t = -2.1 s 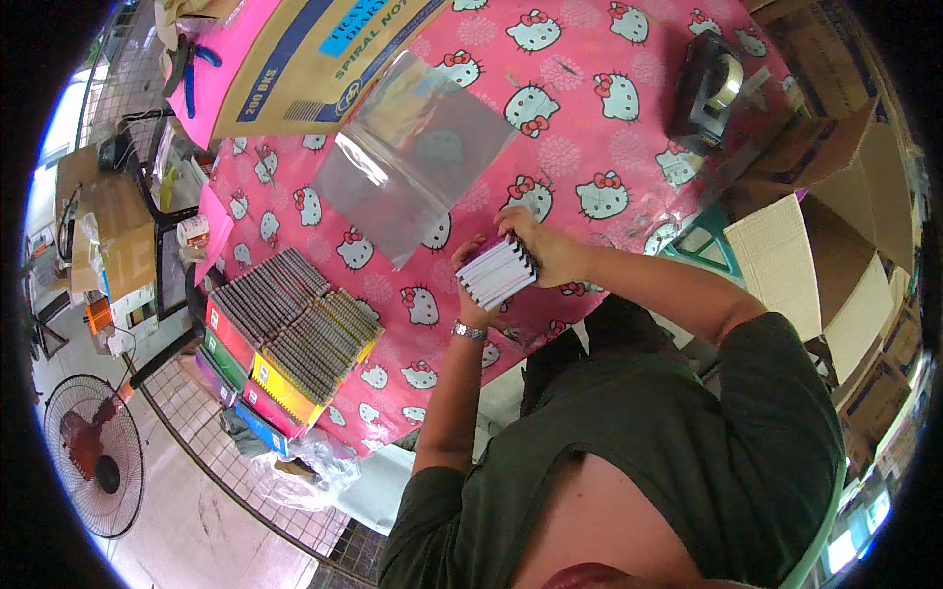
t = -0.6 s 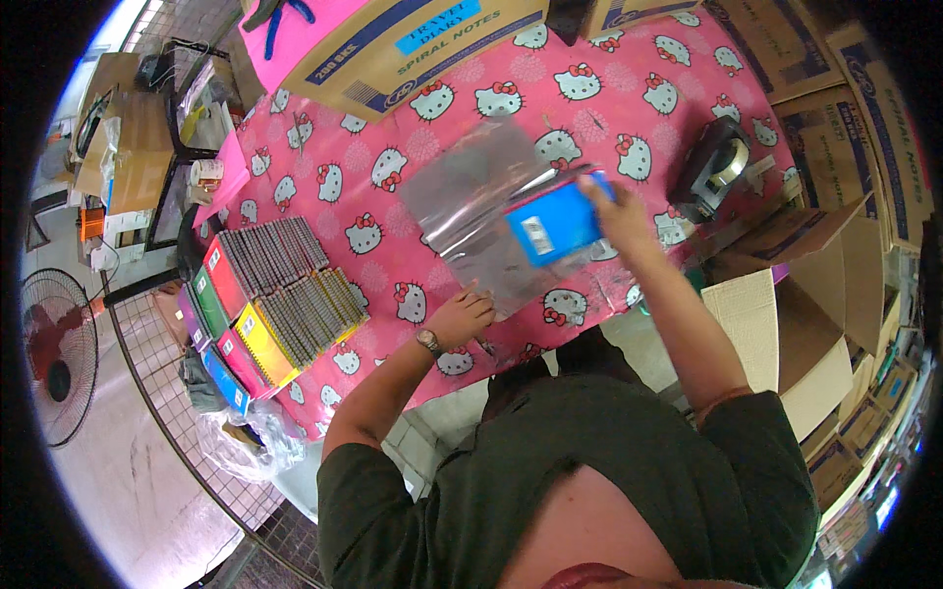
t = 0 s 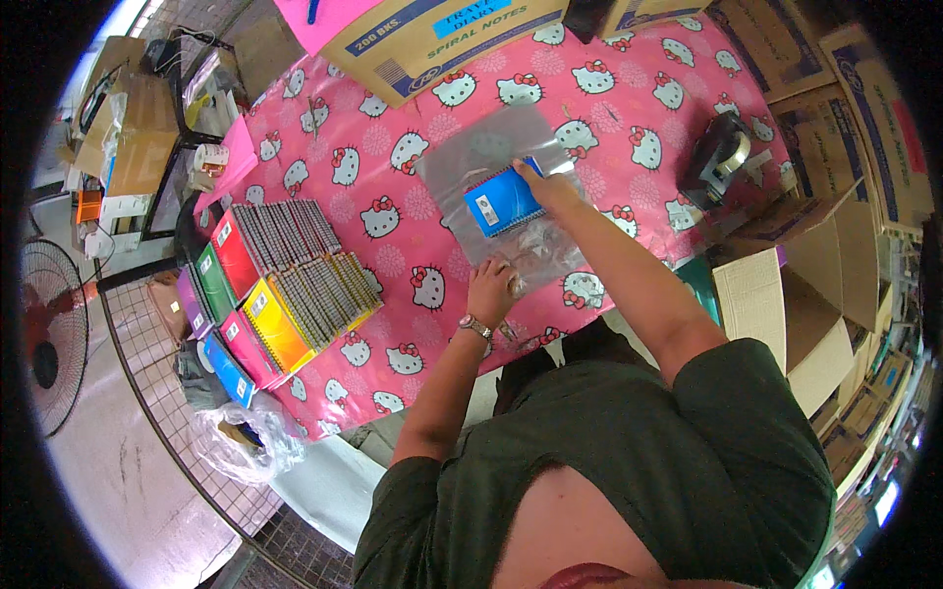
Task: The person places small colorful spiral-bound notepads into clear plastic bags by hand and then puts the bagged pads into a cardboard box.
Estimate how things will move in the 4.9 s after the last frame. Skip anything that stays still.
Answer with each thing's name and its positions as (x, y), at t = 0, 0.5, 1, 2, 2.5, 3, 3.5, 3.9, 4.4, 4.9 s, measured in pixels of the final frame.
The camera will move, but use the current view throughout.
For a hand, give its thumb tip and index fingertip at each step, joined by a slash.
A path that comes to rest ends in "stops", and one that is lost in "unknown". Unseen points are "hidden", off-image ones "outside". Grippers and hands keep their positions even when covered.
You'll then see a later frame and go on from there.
stack of colorful spiral notepads: (504, 199) (511, 199) (511, 199) (514, 200) (504, 209) (517, 191) (502, 179) (499, 185) (496, 193) (501, 195)
clear plastic wrapper: (504, 209) (512, 205) (516, 202) (503, 188) (512, 203) (528, 189) (511, 178) (508, 183) (501, 188) (503, 192)
left hand: (512, 282)/(514, 273) (512, 273)/(504, 262) (460, 235)/(451, 226) (555, 252)/(537, 215) (484, 200)/(479, 172) (499, 203)/(493, 180) (489, 202)/(488, 193) (506, 213)/(493, 184) (507, 221)/(497, 195) (509, 231)/(496, 201)
right hand: (520, 161)/(546, 187) (568, 256)/(568, 235) (570, 172)/(560, 168) (492, 145)/(489, 139) (515, 196)/(504, 181) (572, 171)/(574, 154) (506, 237)/(507, 208) (716, 182)/(709, 186) (544, 189)/(543, 187) (525, 192)/(522, 168)

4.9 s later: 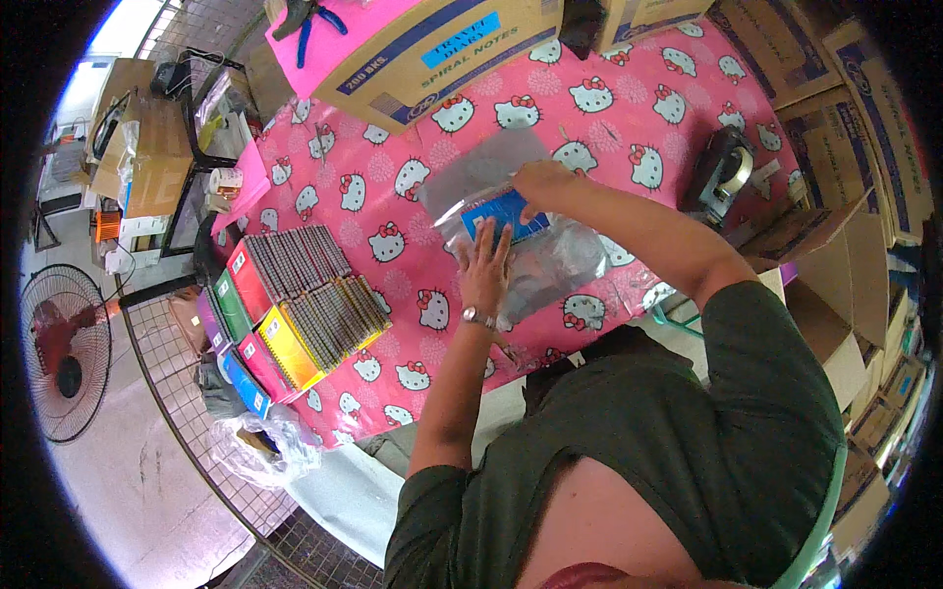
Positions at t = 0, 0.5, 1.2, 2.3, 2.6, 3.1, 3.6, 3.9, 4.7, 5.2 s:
stack of colorful spiral notepads: (504, 219) (518, 255) (527, 257) (521, 241) (520, 241) (531, 242) (508, 254) (526, 289) stops
clear plastic wrapper: (504, 218) (518, 255) (525, 251) (522, 241) (521, 242) (531, 242) (508, 254) (526, 286) stops
left hand: (512, 254)/(498, 227) (493, 284)/(493, 250) (509, 249)/(507, 234) (515, 257)/(502, 238) (513, 250)/(502, 232) (517, 255)/(506, 226) (502, 322)/(498, 311) (516, 314)/(497, 275) (502, 290)/(516, 268) (505, 282)/(505, 256)
right hand: (527, 217)/(524, 192) (526, 222)/(540, 233) (540, 242)/(523, 231) (717, 212)/(719, 214) (682, 234)/(683, 234) (527, 231)/(535, 206) (517, 275)/(483, 228) (554, 308)/(548, 256) (543, 292)/(530, 259) (537, 289)/(531, 271)

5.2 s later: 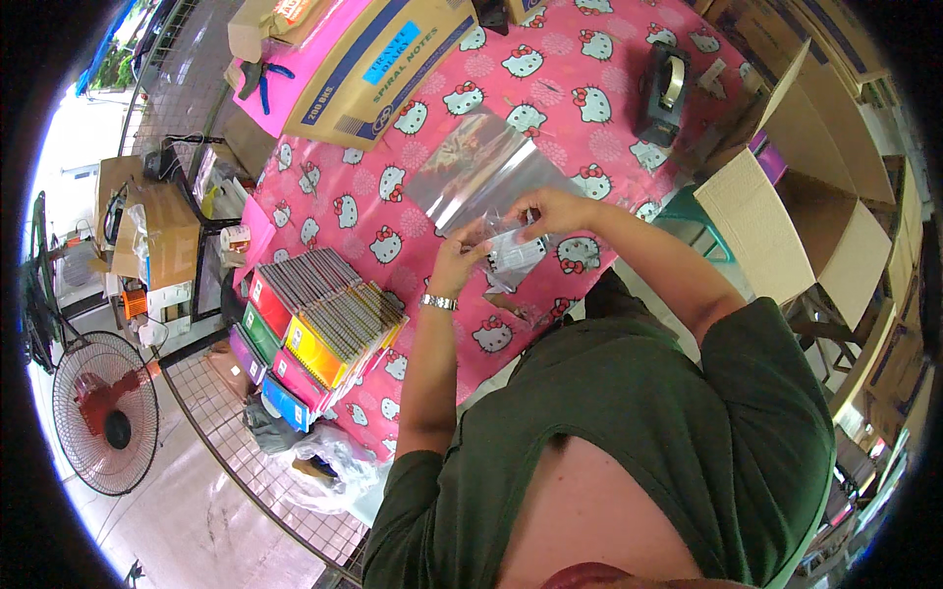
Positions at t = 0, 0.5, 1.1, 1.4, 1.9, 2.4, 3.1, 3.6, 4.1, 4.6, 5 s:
stack of colorful spiral notepads: (514, 253) (513, 260) (509, 257) (513, 244) (512, 247) (515, 249) (519, 243) (763, 154) (776, 190) hidden hidden
clear plastic wrapper: (511, 247) (512, 255) (509, 257) (513, 244) (512, 247) (515, 249) (519, 243) (763, 147) (776, 190) hidden hidden
black tape dispenser: (663, 94) (663, 94) (663, 94) (663, 94) (608, 48) (587, 44) stops
left hand: (494, 245)/(488, 223) (497, 252)/(495, 233) (506, 264)/(498, 259) (499, 262)/(493, 256) (499, 257)/(493, 236) (501, 256)/(495, 237) (502, 252)/(504, 231) (576, 199)/(565, 156) (502, 229)/(503, 214) (245, 392)/(246, 391) (259, 354)/(259, 358)
right hand: (522, 241)/(513, 227) (520, 240)/(509, 229) (518, 250)/(524, 245) (548, 174)/(565, 162) (601, 86)/(626, 79) (596, 86)/(592, 88) (531, 228)/(537, 210) (755, 188)/(798, 151) (790, 171)/(800, 195) (420, 206)/(405, 196) (261, 302)/(259, 285)

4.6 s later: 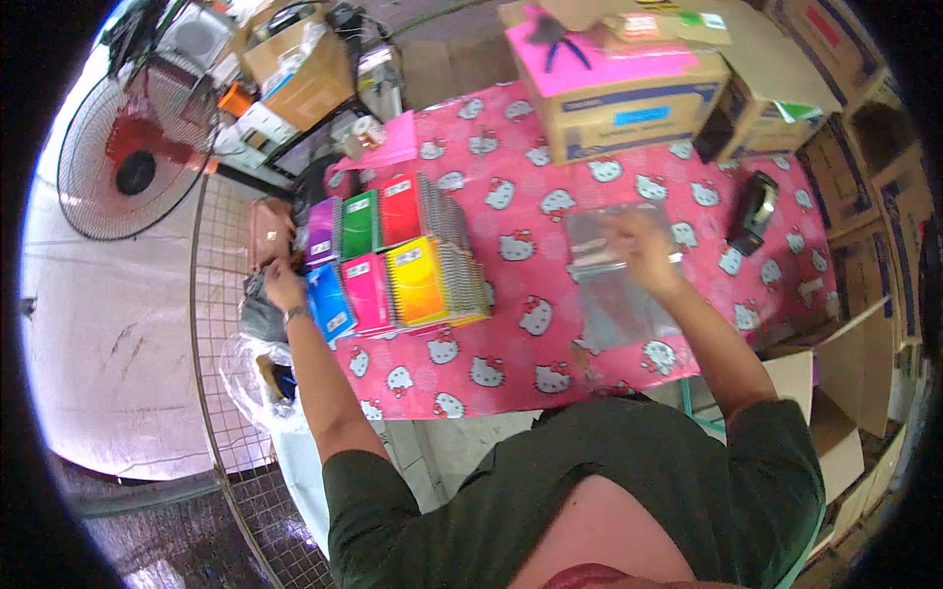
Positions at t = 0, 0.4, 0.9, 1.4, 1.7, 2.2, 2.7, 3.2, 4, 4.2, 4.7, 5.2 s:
stack of colorful spiral notepads: hidden hidden hidden (342, 209) (397, 320) (446, 353) (437, 397) (418, 394) (605, 309) (616, 307) (607, 320) (604, 325)
left hand: (287, 257)/(286, 257) (326, 238)/(320, 240) (346, 218)/(324, 215) (321, 237)/(321, 220) (378, 338)/(380, 323) (405, 360)/(424, 336) (427, 404)/(429, 386) (387, 408)/(406, 383) (612, 339)/(599, 302) (617, 333)/(597, 292) (617, 337)/(597, 297) (605, 347)/(603, 306)
right hand: (619, 242)/(613, 226) (381, 199)/(389, 183) (357, 185)/(365, 167) (411, 192)/(436, 168) (356, 226)/(366, 202) (429, 268)/(441, 234) (376, 274)/(389, 220) (352, 322)/(352, 277) (620, 334)/(619, 279) (629, 328)/(637, 276) (616, 336)/(622, 290) (610, 350)/(618, 289)

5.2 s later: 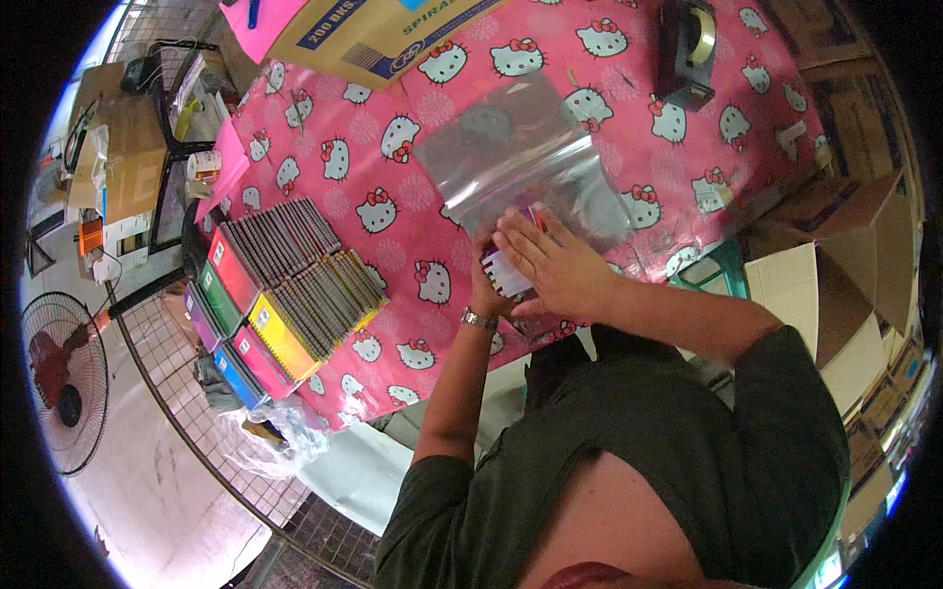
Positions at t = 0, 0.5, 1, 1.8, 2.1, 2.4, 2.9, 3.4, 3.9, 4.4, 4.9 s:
stack of colorful spiral notepads: (511, 265) (520, 201) (513, 175) (521, 175) (522, 175) (522, 175) (522, 175) (524, 176) (528, 176) (530, 174) (518, 181)
left hand: (531, 277)/(506, 235) (491, 226)/(466, 202) (529, 270)/(532, 266) (519, 135)/(500, 140) (515, 229)/(507, 216) (535, 265)/(526, 250) (441, 230)/(441, 225) (565, 234)/(536, 197) (563, 229)/(537, 194) (554, 227)/(539, 195) (507, 189)/(496, 159)
right hand: (520, 312)/(497, 236) (530, 178)/(563, 179) (535, 144)/(559, 170) (515, 215)/(511, 210) (571, 254)/(570, 240) (571, 247)/(567, 236) (589, 183)/(575, 167) (541, 114)/(537, 98) (499, 111)/(500, 103) (500, 115)/(494, 107) (528, 164)/(521, 153)

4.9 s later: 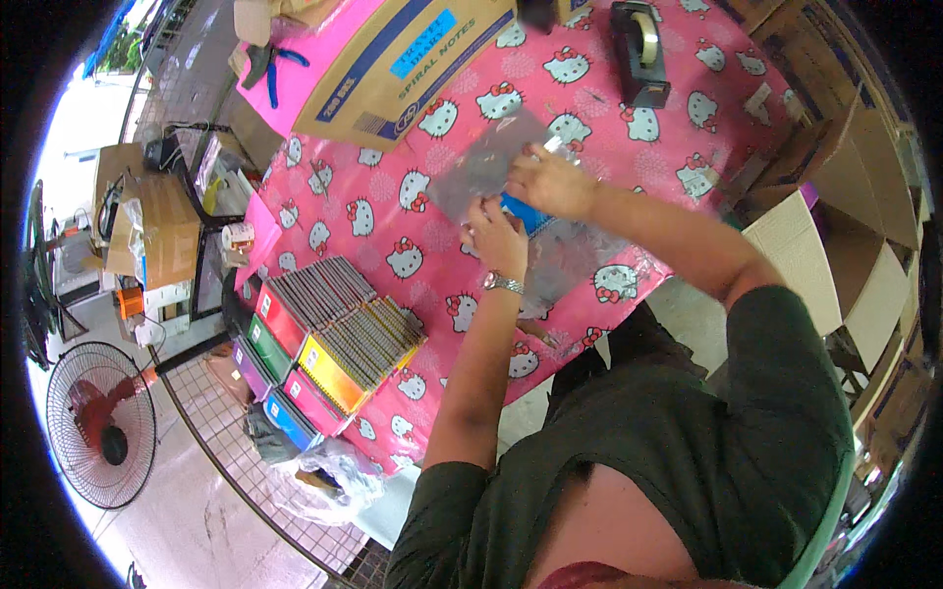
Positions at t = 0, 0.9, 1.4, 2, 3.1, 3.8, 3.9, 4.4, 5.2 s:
stack of colorful spiral notepads: (525, 211) (517, 206) (528, 198) (522, 198) (514, 216) (522, 211) (522, 220) (524, 251) (525, 262)
clear plastic wrapper: (525, 206) (516, 201) (532, 193) (528, 190) (515, 212) (522, 211) (525, 220) (523, 249) (522, 257)
left hand: (516, 220)/(501, 194) (458, 188)/(453, 177) (514, 230)/(502, 207) (516, 225)/(511, 218) (520, 246)/(511, 219) (549, 240)/(529, 212) (538, 249)/(524, 219) (498, 256)/(499, 230) (515, 276)/(510, 262)
right hand: (528, 192)/(520, 184) (532, 221)/(523, 213) (532, 221)/(519, 211) (525, 269)/(520, 219) (530, 178)/(532, 180) (523, 197)/(531, 174) (516, 197)/(530, 183) (544, 242)/(528, 230) (537, 265)/(536, 253)

